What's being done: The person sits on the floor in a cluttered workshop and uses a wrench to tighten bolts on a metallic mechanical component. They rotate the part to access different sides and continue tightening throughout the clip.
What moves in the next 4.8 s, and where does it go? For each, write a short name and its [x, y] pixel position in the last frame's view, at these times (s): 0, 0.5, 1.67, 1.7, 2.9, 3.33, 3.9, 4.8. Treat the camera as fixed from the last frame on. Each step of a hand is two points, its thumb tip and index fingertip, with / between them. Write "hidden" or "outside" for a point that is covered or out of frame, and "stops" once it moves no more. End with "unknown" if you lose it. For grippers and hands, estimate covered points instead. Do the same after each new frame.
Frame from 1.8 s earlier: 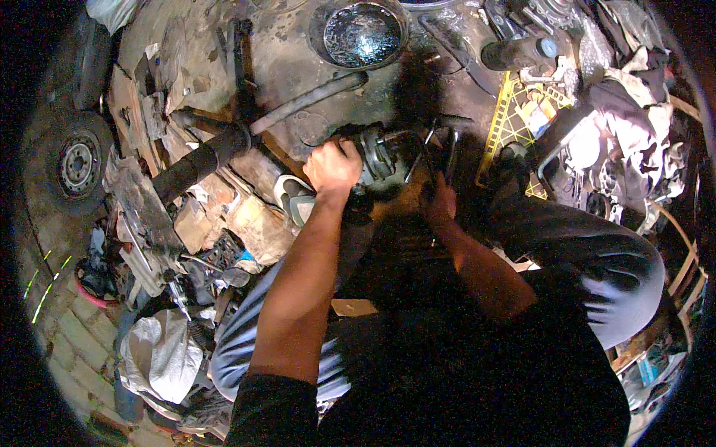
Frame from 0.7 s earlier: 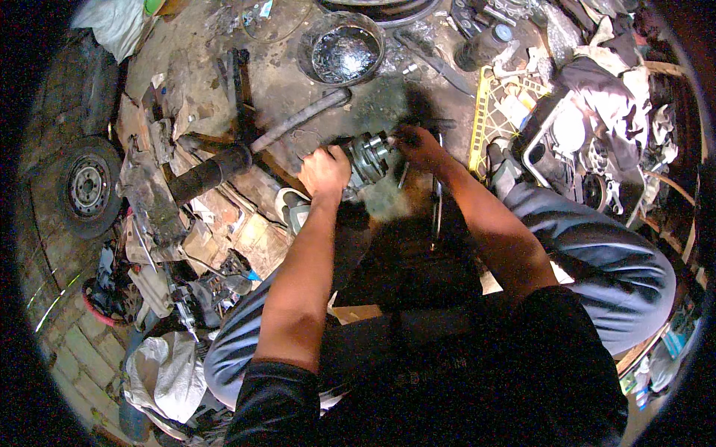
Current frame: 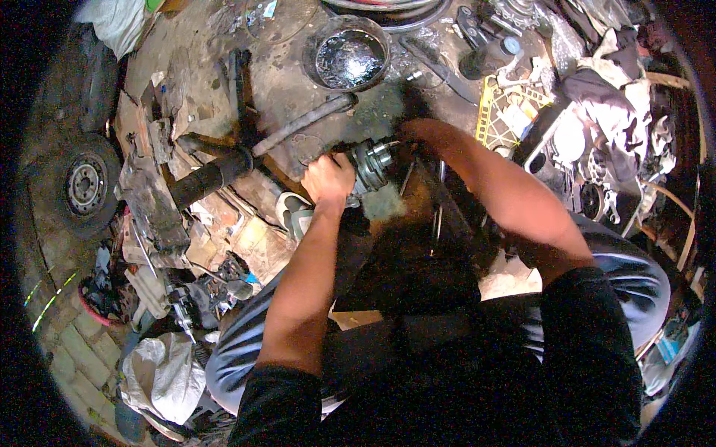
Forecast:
long L-shaped socket wrench: [442, 194] [447, 181] [427, 175] [428, 175] [444, 180] [449, 185] [437, 182] [432, 184]
left hand: [339, 153]/[330, 166] [354, 156]/[346, 167] [357, 149]/[356, 158] [358, 149]/[356, 157] [357, 146]/[356, 155] [356, 147]/[355, 157] stops
right hand: [396, 130]/[398, 141] [394, 133]/[390, 141] [434, 207]/[457, 208] [436, 206]/[460, 207] [466, 232]/[470, 207] [447, 222]/[453, 225] [428, 199]/[430, 195] [405, 132]/[409, 131]

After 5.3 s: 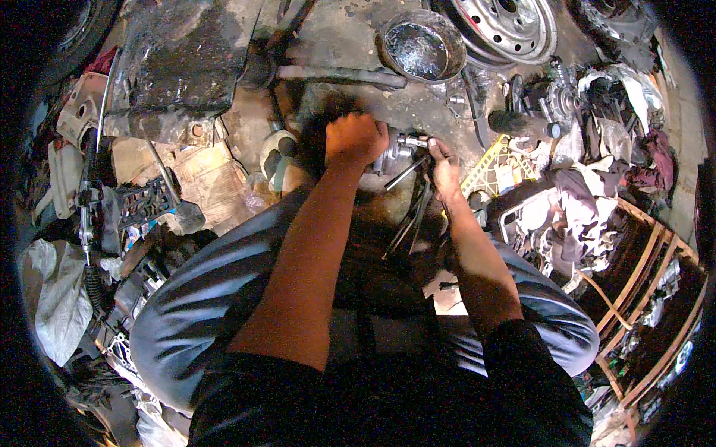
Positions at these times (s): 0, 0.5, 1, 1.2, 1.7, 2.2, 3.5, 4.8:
long L-shaped socket wrench: [424, 196] [447, 210] [451, 213] [461, 203] [467, 179] [462, 200] [416, 187] [438, 195]
right hand: [430, 142]/[423, 143] [430, 137]/[421, 153] [428, 137]/[422, 154] [429, 138]/[425, 150] [427, 138]/[420, 142] [427, 143]/[419, 147] [425, 139]/[419, 143] [457, 141]/[447, 152]

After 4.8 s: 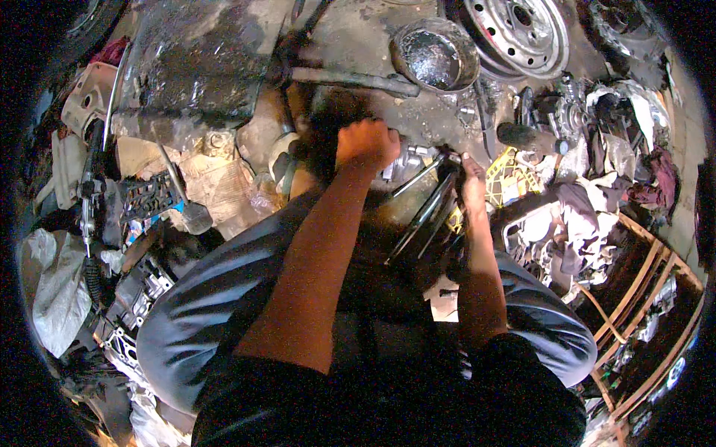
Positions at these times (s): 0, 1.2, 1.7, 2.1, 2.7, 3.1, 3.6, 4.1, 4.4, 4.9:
long L-shaped socket wrench: [444, 205] [478, 196] [454, 220] [421, 206] [423, 199] [423, 199] [443, 215] [447, 224] [470, 212] [485, 193]
right hand: [466, 152]/[455, 162] [433, 146]/[428, 147] [435, 154]/[431, 163] [436, 149]/[434, 153] [431, 149]/[427, 155] [432, 149]/[429, 153] [443, 158]/[440, 168] [436, 147]/[431, 157] [439, 147]/[432, 151] [432, 144]/[433, 148]

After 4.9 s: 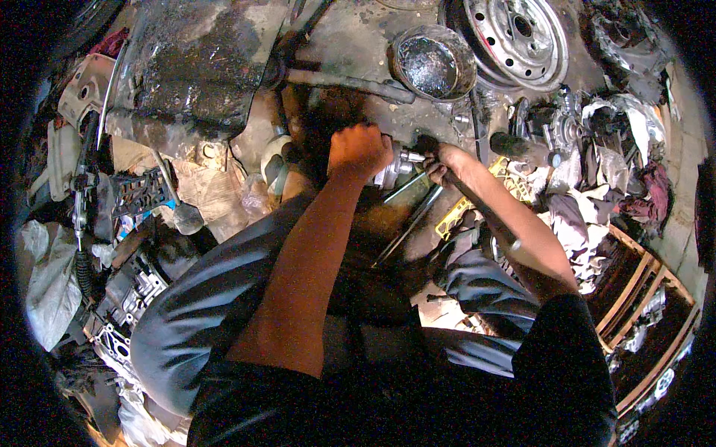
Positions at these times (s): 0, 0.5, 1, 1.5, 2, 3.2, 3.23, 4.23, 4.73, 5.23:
long L-shaped socket wrench: [475, 201] [428, 226] [411, 208] [421, 206] [430, 221] [471, 191] [471, 194] [412, 206] [418, 204] [438, 219]
right hand: [425, 151]/[425, 155] [426, 151]/[429, 160] [424, 152]/[422, 159] [437, 156]/[428, 161] [440, 161]/[431, 170] [427, 148]/[418, 158] [427, 150]/[417, 159] [429, 153]/[422, 161] [435, 153]/[421, 156] [436, 154]/[424, 164]

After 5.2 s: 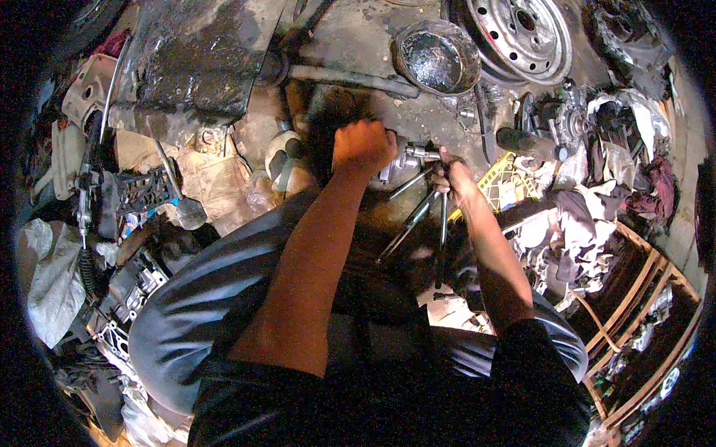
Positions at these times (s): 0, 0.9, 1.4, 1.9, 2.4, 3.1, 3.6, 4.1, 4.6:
long L-shaped socket wrench: [444, 216] [484, 195] [451, 222] [415, 205] [423, 199] [432, 215] [425, 216] [429, 221] [443, 212]
left hand: [392, 136]/[373, 137] [391, 136]/[373, 139] [391, 137]/[373, 135] [392, 137]/[373, 134] [388, 135]/[374, 140] [398, 150]/[392, 131] [394, 164]/[402, 139] stops
right hand: [442, 149]/[430, 160] [437, 149]/[428, 153] [434, 149]/[429, 162] [432, 148]/[431, 149] [428, 188]/[425, 190] [434, 198]/[437, 193] [430, 203]/[425, 197] [433, 193]/[431, 191] [441, 186]/[436, 187]

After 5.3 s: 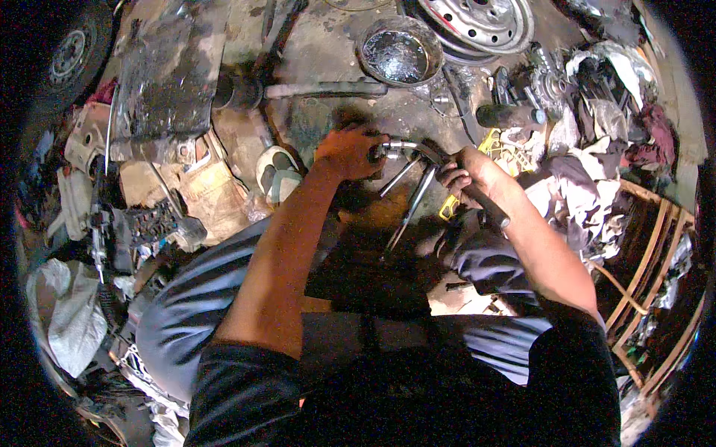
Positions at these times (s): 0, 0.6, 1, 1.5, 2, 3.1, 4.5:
long L-shaped socket wrench: [462, 182] [445, 203] [415, 195] [418, 190] [438, 200] [457, 178] [417, 192]
right hand: [448, 161]/[440, 156] [435, 186]/[435, 188] [414, 188]/[406, 192] [409, 189]/[417, 178] [436, 191]/[431, 188] [448, 169]/[448, 174] [410, 189]/[422, 178]

